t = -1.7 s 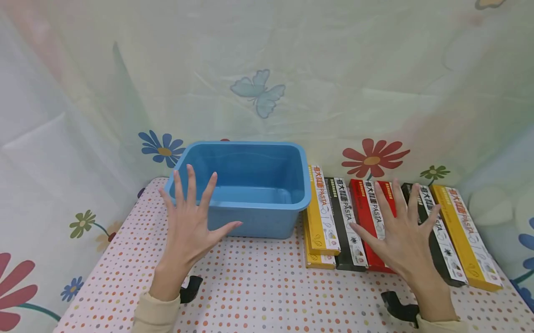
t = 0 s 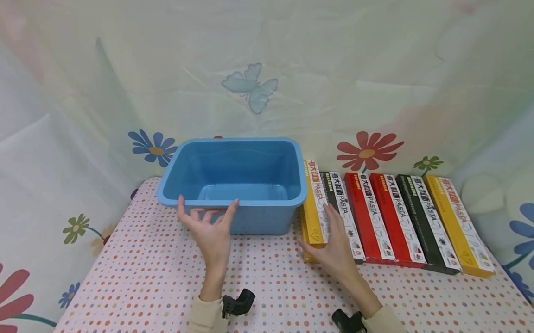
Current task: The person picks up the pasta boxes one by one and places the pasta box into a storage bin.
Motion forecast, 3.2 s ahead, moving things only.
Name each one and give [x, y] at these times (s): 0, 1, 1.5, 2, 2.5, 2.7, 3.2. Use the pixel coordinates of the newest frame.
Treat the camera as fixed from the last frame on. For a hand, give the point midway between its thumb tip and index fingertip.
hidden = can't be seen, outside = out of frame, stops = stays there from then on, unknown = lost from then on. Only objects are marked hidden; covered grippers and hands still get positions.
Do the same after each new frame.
yellow pasta box: [315, 203] [315, 202] [320, 207] [343, 189] [295, 162] [274, 167] [249, 174]
right hand: [324, 222] [330, 223] [340, 227] [371, 217] [343, 183] [319, 180] [293, 176]

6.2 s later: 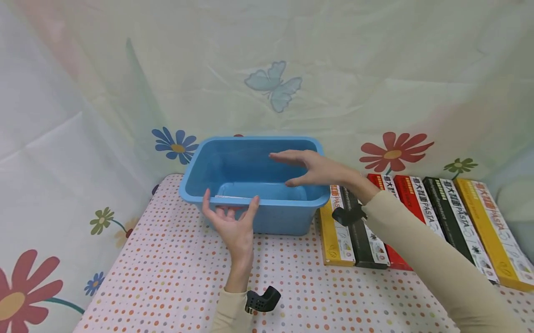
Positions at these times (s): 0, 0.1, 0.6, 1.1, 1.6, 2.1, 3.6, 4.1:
yellow pasta box: [335, 227] [335, 227] [335, 227] [335, 227] [337, 218] [336, 217] [331, 216] [333, 222]
right hand: [290, 172] [300, 167] [360, 188] [353, 235] [353, 238] [348, 242] [347, 242] [351, 247]

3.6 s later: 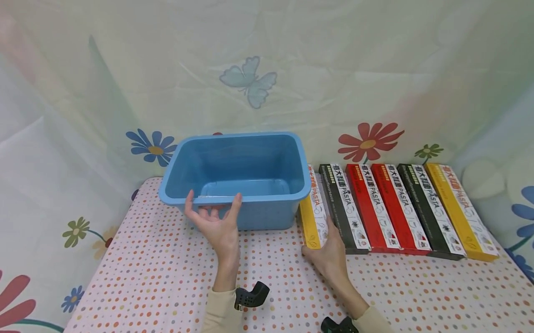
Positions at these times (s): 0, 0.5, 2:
yellow pasta box: [314, 208] [315, 214] [270, 137]
right hand: [330, 232] [335, 236] [317, 155]

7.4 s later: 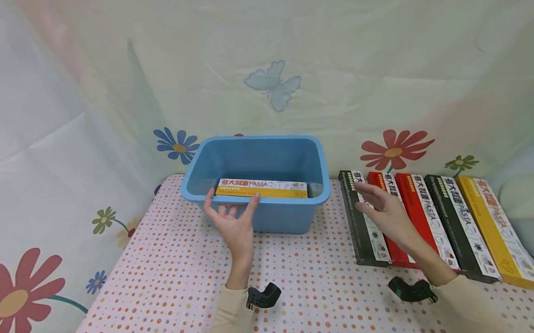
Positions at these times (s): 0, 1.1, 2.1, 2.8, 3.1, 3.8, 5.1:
black pasta box: [363, 221] [361, 215] [358, 215] [357, 216] [357, 216] [356, 221] [273, 147]
right hand: [368, 192] [378, 234] [376, 242] [375, 241] [376, 241] [382, 247] [320, 165]

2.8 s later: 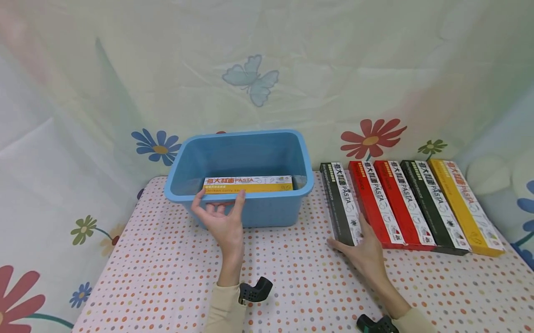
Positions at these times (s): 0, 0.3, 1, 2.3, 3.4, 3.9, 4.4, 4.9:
black pasta box: [341, 204] [342, 205] [341, 210] [257, 142] [242, 180] stops
right hand: [359, 227] [361, 227] [366, 232] [304, 157] [277, 176] stops

